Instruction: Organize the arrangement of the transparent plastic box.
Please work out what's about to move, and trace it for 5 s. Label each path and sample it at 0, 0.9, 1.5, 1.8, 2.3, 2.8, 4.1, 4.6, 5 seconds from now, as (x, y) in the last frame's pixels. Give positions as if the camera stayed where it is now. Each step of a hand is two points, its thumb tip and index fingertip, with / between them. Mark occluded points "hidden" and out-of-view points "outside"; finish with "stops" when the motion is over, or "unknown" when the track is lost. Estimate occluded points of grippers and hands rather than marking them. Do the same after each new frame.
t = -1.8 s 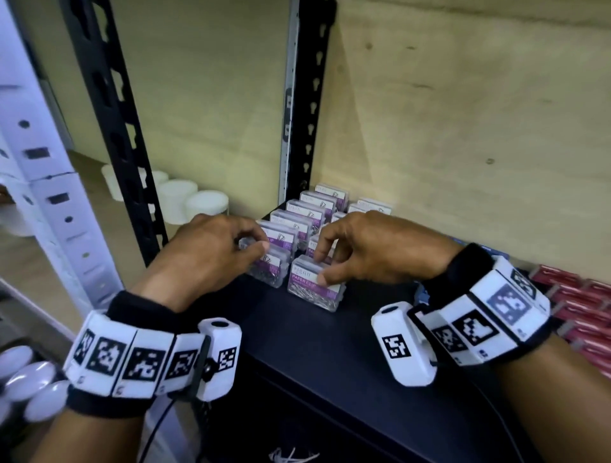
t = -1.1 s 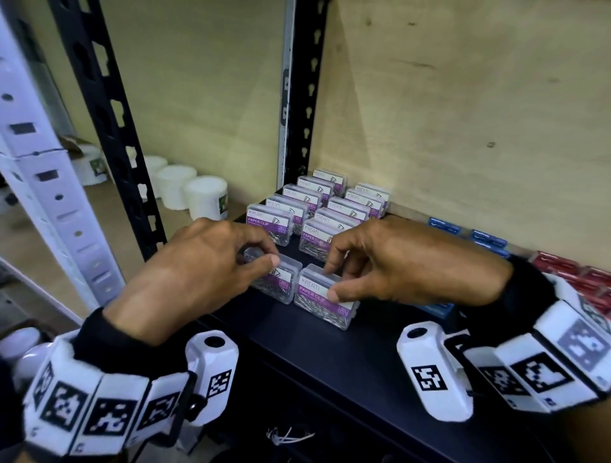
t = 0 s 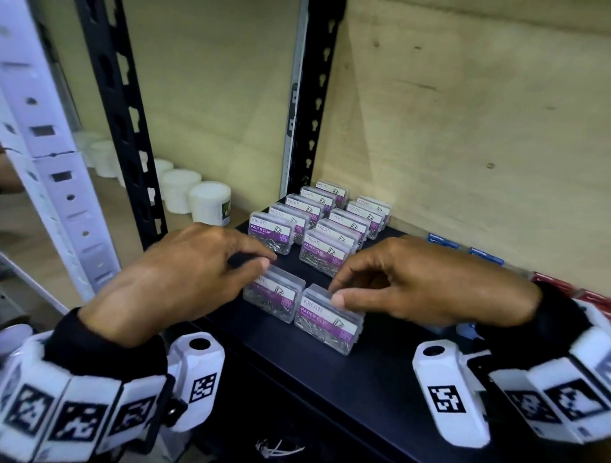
clear paper clip box: (270, 232) (273, 234) (290, 254) (294, 264) (296, 273) (289, 271) stops
clear paper clip box: (324, 253) (323, 255) (339, 276) (344, 288) (344, 297) (348, 296) (344, 295) (341, 300) (341, 300)
left hand: (280, 263)/(287, 255) (258, 217)/(292, 214) (295, 241)/(312, 232) (299, 254)/(318, 247) (301, 269)/(321, 261) (281, 299)/(316, 256) (282, 306)/(321, 246) (289, 206)/(296, 201) (280, 211)/(297, 201)
right hand: (329, 302)/(328, 295) (331, 255)/(328, 243) (346, 279)/(342, 267) (354, 295)/(346, 282) (356, 306)/(342, 290) (341, 335)/(333, 285) (345, 326)/(333, 281) (343, 233)/(357, 230) (340, 238)/(347, 230)

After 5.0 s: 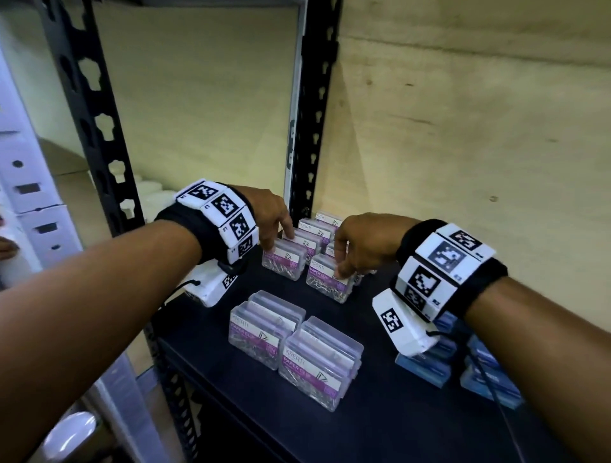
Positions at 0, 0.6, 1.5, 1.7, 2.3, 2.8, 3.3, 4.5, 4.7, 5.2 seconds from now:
clear paper clip box: (284, 260) (284, 289) (289, 302) (289, 302) (290, 301) (285, 300) stops
clear paper clip box: (329, 279) (339, 307) (339, 327) stops
clear paper clip box: (304, 243) (304, 243) (304, 243) (304, 243) (304, 243) (303, 248) (301, 246) (299, 270) (298, 279) (299, 288)
clear paper clip box: (345, 264) (345, 264) (345, 264) (345, 264) (345, 264) (347, 265) (345, 263) (345, 284) (344, 295) (346, 308)
left hand: (274, 247)/(293, 236) (277, 272)/(295, 274) (284, 293)/(298, 296) (284, 293)/(298, 297) (286, 292)/(297, 291) (307, 234)/(308, 230) (299, 229)/(306, 223) (293, 256)/(312, 255) (293, 266)/(315, 264) (297, 276)/(317, 277)
right hand: (333, 276)/(342, 266) (342, 306)/(347, 292) (343, 336)/(344, 323) (342, 336)/(343, 321) (339, 338)/(340, 321) (354, 256)/(357, 247) (338, 256)/(350, 249) (342, 280)/(354, 273) (341, 294)/(353, 287) (341, 312)/(342, 298)

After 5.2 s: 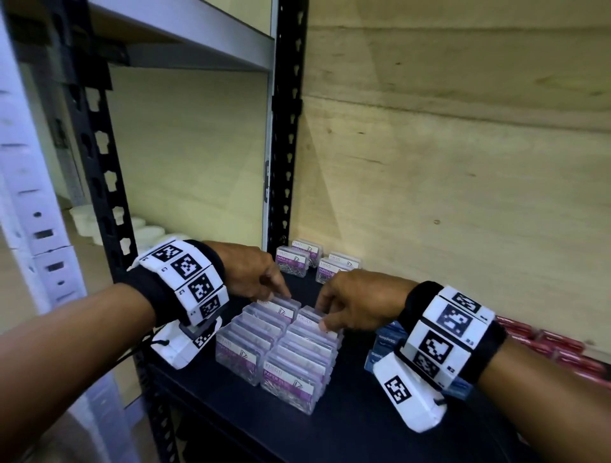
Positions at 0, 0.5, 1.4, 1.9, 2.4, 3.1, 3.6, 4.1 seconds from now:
clear paper clip box: (292, 262) (292, 262) (292, 262) (292, 263) (291, 263) (286, 293) (285, 298) (285, 298)
clear paper clip box: (331, 271) (331, 271) (334, 272) (334, 274) (334, 274) (328, 303) (326, 313) (326, 314)
left hand: (275, 297)/(293, 298) (272, 300)/(292, 301) (292, 247)/(297, 242) (287, 248)/(298, 245) (287, 252)/(299, 247) (281, 279)/(297, 278) (278, 286)/(298, 292) (281, 286)/(301, 296)
right hand: (314, 326)/(316, 314) (316, 326)/(313, 317) (339, 259)/(343, 256) (340, 270)/(344, 259) (341, 270)/(345, 259) (335, 299)/(343, 296) (333, 314)/(337, 310) (335, 317)/(336, 312)

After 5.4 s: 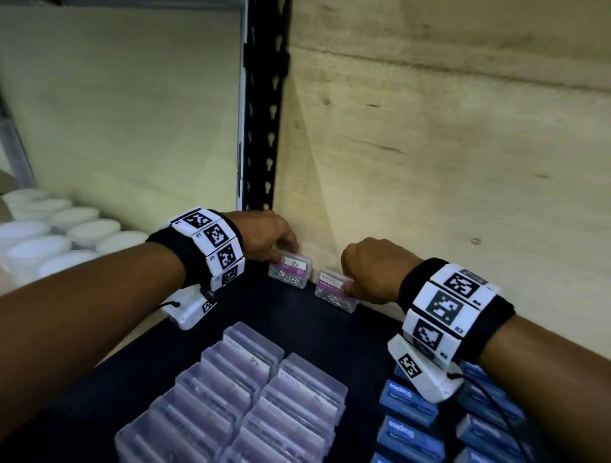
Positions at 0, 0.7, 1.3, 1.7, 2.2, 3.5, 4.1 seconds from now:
clear paper clip box: (290, 269) (285, 289) (288, 291) (281, 297) (283, 296) (263, 329) (266, 339)
clear paper clip box: (336, 291) (336, 298) (335, 306) (336, 309) (345, 319) (325, 364) (322, 370)
left hand: (284, 257)/(297, 250) (277, 266)/(287, 261) (275, 307)/(286, 279) (272, 303)/(291, 287) (277, 286)/(276, 302) (254, 319)/(278, 327) (261, 332)/(282, 341)
right hand: (346, 282)/(363, 276) (343, 301)/(346, 277) (345, 305)/(345, 281) (348, 307)/(352, 291) (356, 317)/(362, 301) (329, 370)/(326, 355) (328, 370)/(322, 357)

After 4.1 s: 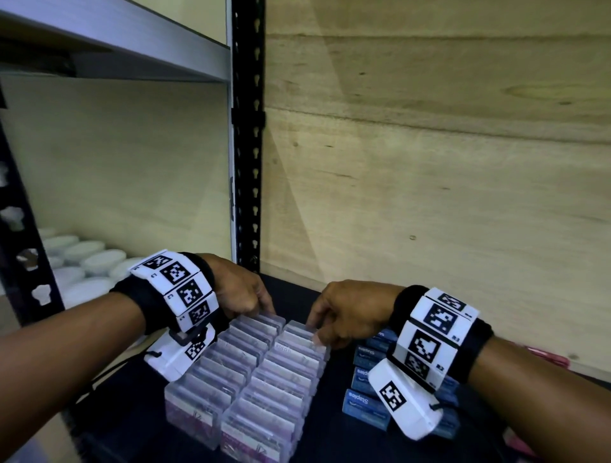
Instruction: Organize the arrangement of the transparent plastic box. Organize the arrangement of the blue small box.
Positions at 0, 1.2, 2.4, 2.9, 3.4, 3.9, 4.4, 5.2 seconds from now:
small blue staples box: (366, 410) (361, 404) outside outside outside outside outside outside
small blue staples box: (444, 426) (431, 421) outside outside outside outside outside outside
left hand: (259, 318)/(276, 325) (365, 414)/(366, 387) outside outside outside outside outside (377, 371)/(372, 351)
right hand: (311, 337)/(306, 332) (451, 421)/(452, 402) outside outside outside outside outside (475, 401)/(472, 384)

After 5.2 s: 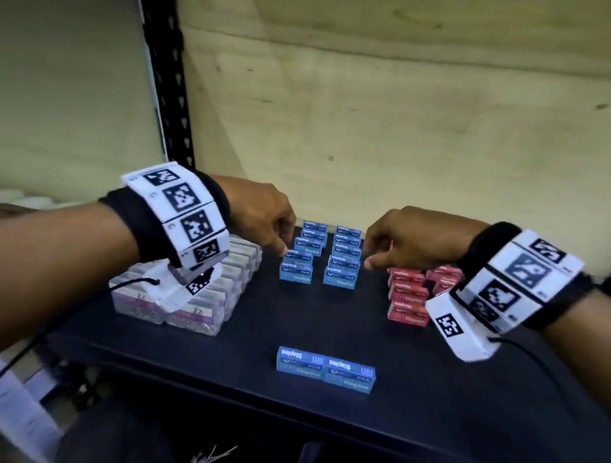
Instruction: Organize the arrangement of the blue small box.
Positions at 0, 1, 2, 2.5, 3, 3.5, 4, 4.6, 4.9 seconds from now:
small blue staples box: (296, 273) (294, 288) (276, 348) (289, 348) (308, 350) (304, 347) stops
small blue staples box: (340, 278) (352, 300) (372, 367) (370, 364) (351, 358) (344, 355) stops
left hand: (292, 252)/(290, 242) (289, 282)/(290, 275) (264, 359)/(276, 338) (293, 386)/(294, 350) (312, 384)/(313, 348) (308, 384)/(308, 349) (312, 282)/(314, 258) (292, 253)/(289, 246) (295, 257)/(291, 249)
right hand: (362, 264)/(363, 256) (363, 302)/(373, 294) (380, 385)/(390, 362) (355, 393)/(364, 365) (340, 388)/(352, 365) (332, 387)/(345, 361) (345, 292)/(343, 272) (350, 266)/(359, 260) (351, 271)/(360, 264)

